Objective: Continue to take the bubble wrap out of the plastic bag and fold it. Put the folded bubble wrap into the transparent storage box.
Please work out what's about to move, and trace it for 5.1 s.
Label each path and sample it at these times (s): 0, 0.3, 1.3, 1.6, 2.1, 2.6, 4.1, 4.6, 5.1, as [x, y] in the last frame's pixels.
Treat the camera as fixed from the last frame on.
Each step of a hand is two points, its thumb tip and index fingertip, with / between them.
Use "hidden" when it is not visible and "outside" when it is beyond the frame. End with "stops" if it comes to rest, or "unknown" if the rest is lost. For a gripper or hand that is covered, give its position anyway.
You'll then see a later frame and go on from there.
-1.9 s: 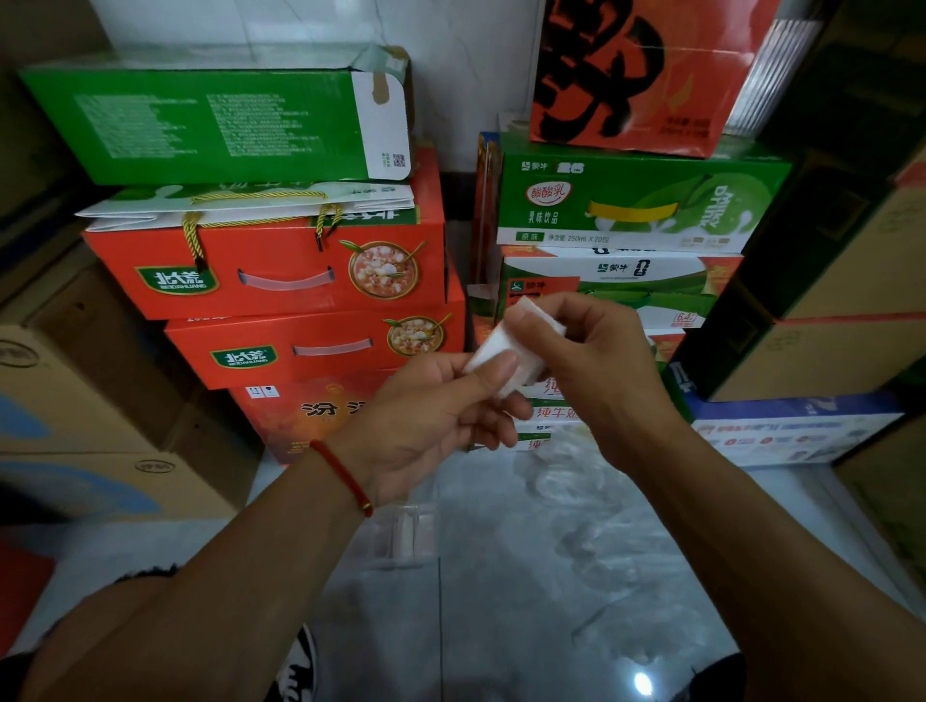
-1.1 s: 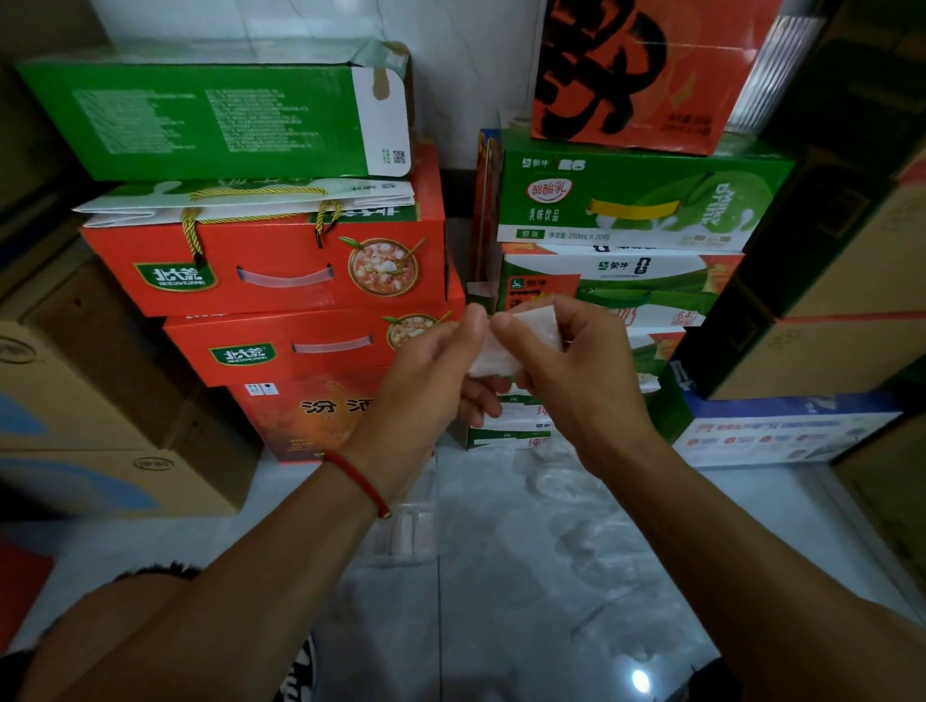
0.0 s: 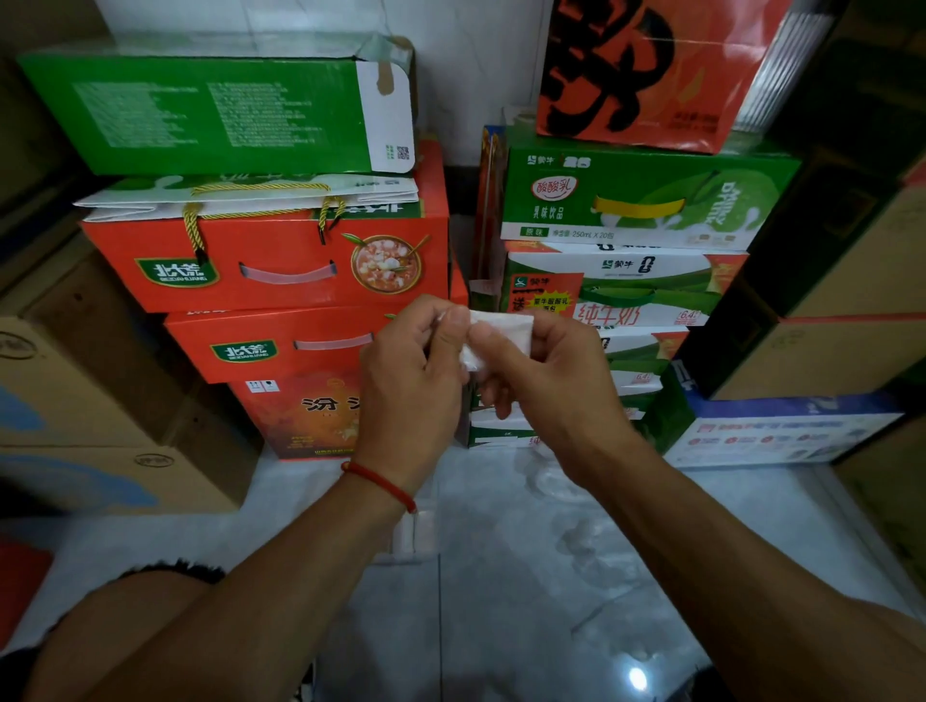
small folded white plastic bag: [498, 336] [496, 330] [493, 325] [498, 334] [496, 347] [489, 360] [441, 370] [389, 445] [414, 517]
left hand: [454, 306]/[468, 333] [461, 296]/[481, 330] [455, 338]/[476, 320] [460, 340]/[484, 325] [472, 352]/[482, 342] [468, 357]/[475, 356] [414, 388]/[412, 391] [359, 479]/[366, 464] [348, 474]/[343, 472]
right hand: [478, 329]/[477, 338] [500, 329]/[492, 330] [528, 335]/[505, 316] [522, 336]/[517, 316] [507, 350]/[509, 331] [501, 353]/[497, 361] [482, 360]/[475, 359] [417, 419]/[413, 424] [408, 496]/[414, 482]

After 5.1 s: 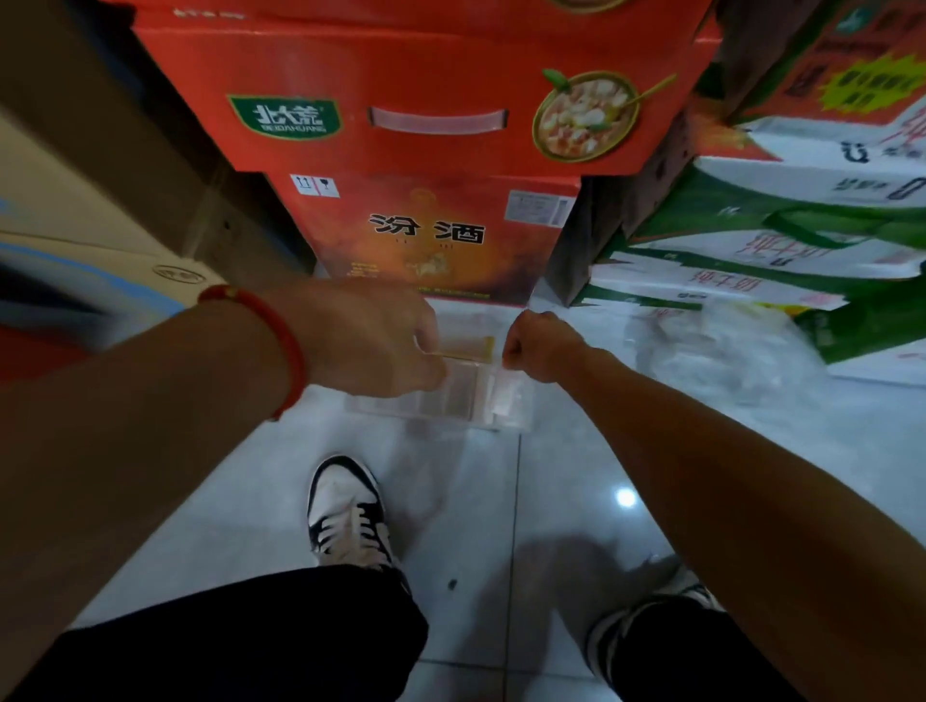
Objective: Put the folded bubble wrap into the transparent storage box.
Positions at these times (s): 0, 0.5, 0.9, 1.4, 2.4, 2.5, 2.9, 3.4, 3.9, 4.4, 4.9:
small folded white plastic bag: [505, 388] [490, 390] [503, 383] [550, 391] [518, 417] [513, 416] [526, 420] [531, 429] [539, 428] [527, 416] [511, 380]
left hand: [461, 357]/[446, 346] [457, 355]/[441, 346] [451, 402]/[458, 397] [495, 447]/[482, 398] [487, 433]/[478, 393] [486, 435]/[478, 394] [479, 448]/[474, 398] [475, 446]/[487, 398] [474, 441]/[488, 404] [477, 441]/[489, 405] [459, 421]/[468, 412]
right hand: [501, 363]/[507, 345] [491, 361]/[495, 341] [509, 354]/[511, 340] [557, 367]/[557, 367] [501, 397]/[498, 397] [497, 395]/[494, 393] [508, 401]/[507, 399] [513, 413]/[510, 411] [511, 403]/[500, 403] [510, 398]/[504, 395] [518, 357]/[520, 357]

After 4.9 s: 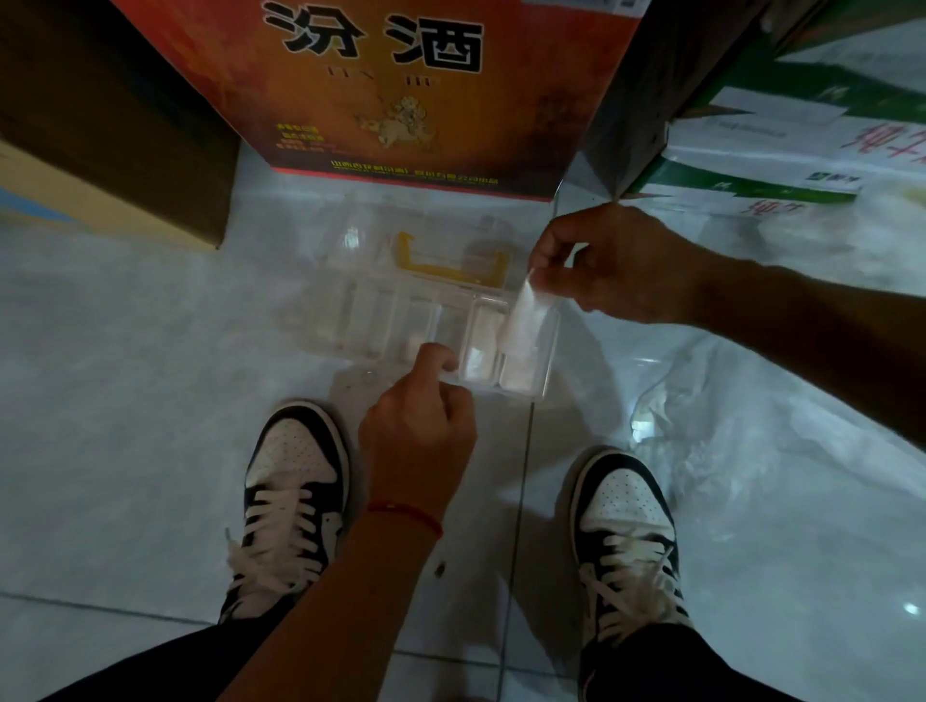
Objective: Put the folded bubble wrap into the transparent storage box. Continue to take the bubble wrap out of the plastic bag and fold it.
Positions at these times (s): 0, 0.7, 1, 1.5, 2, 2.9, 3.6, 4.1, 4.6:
small folded white plastic bag: [524, 318] [484, 345] [482, 349] [482, 349] [484, 348] [497, 370] stops
translucent plastic bag with handles: [700, 431] [700, 431] [700, 431] [700, 431] [700, 431] [746, 486] hidden hidden hidden
left hand: [443, 379]/[457, 364] [474, 391]/[480, 360] [483, 391]/[482, 365] [481, 404]/[471, 381] [486, 401]/[475, 383] [478, 474]/[495, 394] unknown
right hand: [536, 282]/[539, 282] [486, 308]/[492, 300] [504, 308]/[507, 300] [503, 345]/[500, 323] [515, 346]/[510, 326] [720, 491]/[695, 433] unknown

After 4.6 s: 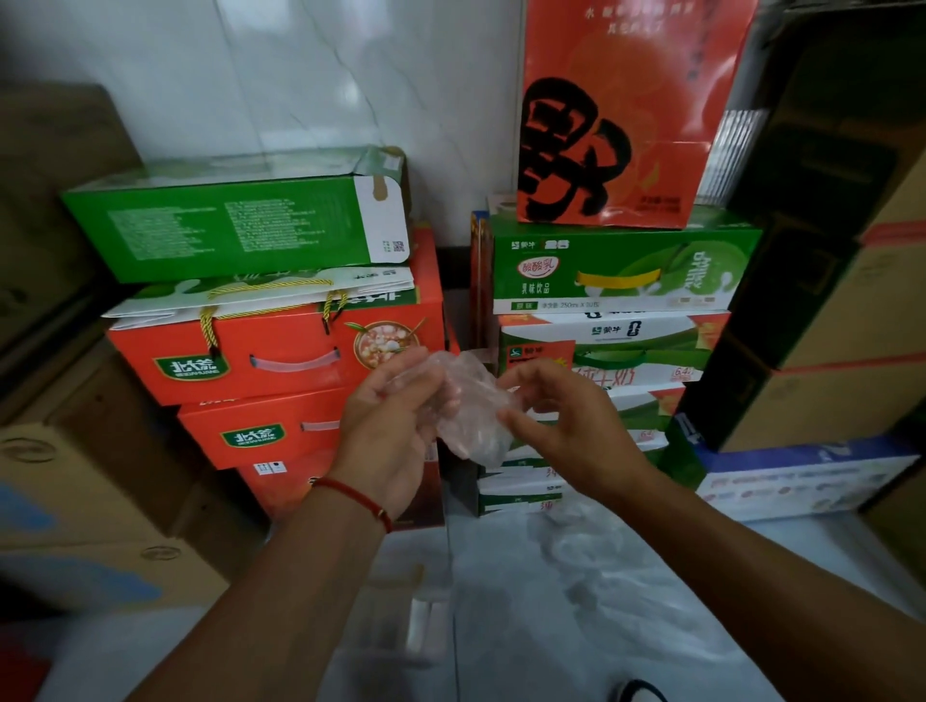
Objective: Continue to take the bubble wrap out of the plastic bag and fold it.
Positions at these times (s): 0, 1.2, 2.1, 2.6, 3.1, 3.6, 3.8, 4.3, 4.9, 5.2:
translucent plastic bag with handles: [466, 405] [464, 427] [486, 437] [521, 445] [529, 473] [526, 488] [525, 475] [574, 488] [536, 472] [514, 471]
left hand: [438, 372]/[429, 354] [409, 380]/[419, 385] [356, 373]/[372, 389] [385, 384]/[392, 395] [401, 400]/[388, 388] [529, 427]/[522, 408] [499, 395]/[496, 395] [551, 447]/[552, 396] [487, 396]/[496, 382] [467, 391]/[476, 375]
right hand: [500, 415]/[501, 389] [477, 473]/[489, 414] [573, 425]/[562, 411] [582, 413]/[606, 440] [567, 426]/[614, 453] [556, 422]/[551, 413] [562, 424]/[562, 418] [545, 420]/[549, 399] [606, 375]/[564, 418] [546, 459]/[545, 436]

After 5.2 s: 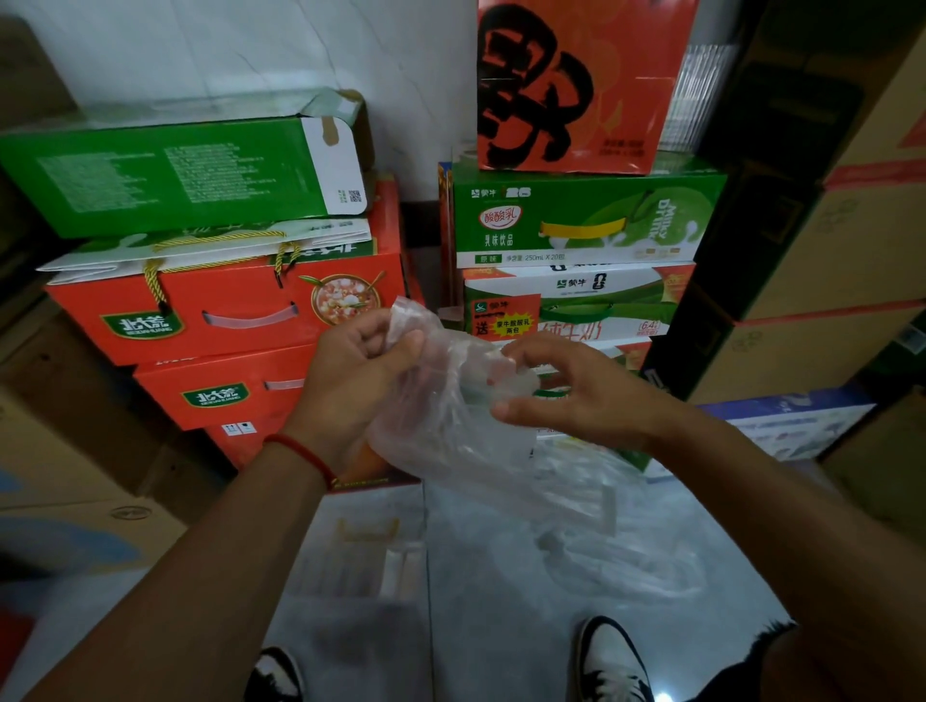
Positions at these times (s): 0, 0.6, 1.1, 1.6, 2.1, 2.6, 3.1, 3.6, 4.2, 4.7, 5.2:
translucent plastic bag with handles: [456, 412] [410, 412] [406, 400] [396, 392] [394, 384] [411, 422] [459, 408] [474, 378] [442, 365] [425, 347] [435, 349]
left hand: [417, 339]/[426, 322] [357, 305]/[364, 315] [321, 318]/[332, 342] [291, 304]/[310, 322] [287, 291]/[299, 317] [390, 305]/[396, 326] [366, 353]/[375, 370] [366, 346]/[381, 361] [393, 370]/[412, 379] [354, 307]/[364, 332] [362, 333]/[361, 318]
right hand: [490, 402]/[495, 382] [538, 361]/[548, 429] [547, 357]/[554, 407] [557, 358]/[551, 365] [563, 341]/[561, 344] [438, 358]/[443, 356] [480, 315]/[496, 345] [514, 295]/[517, 327] [502, 339]/[500, 368] [496, 306]/[493, 342] [516, 314]/[525, 292]

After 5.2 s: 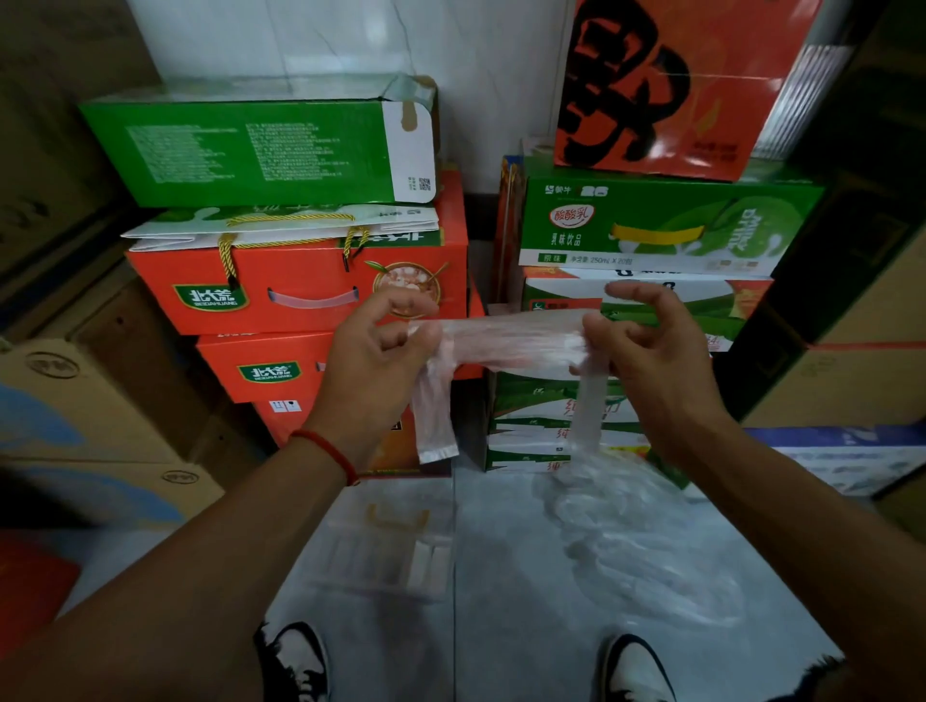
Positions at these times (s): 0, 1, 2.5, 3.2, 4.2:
translucent plastic bag with handles: [506, 347] [511, 373] [512, 440] [498, 449] [501, 386]
left hand: [435, 325]/[436, 310] [439, 352]/[441, 349] [483, 381]/[482, 406] [494, 350]/[496, 374] [447, 348]/[442, 320]
right hand: [594, 318]/[603, 296] [581, 358]/[595, 354] [552, 397]/[556, 398] [548, 398]/[546, 410] [557, 353]/[563, 320]

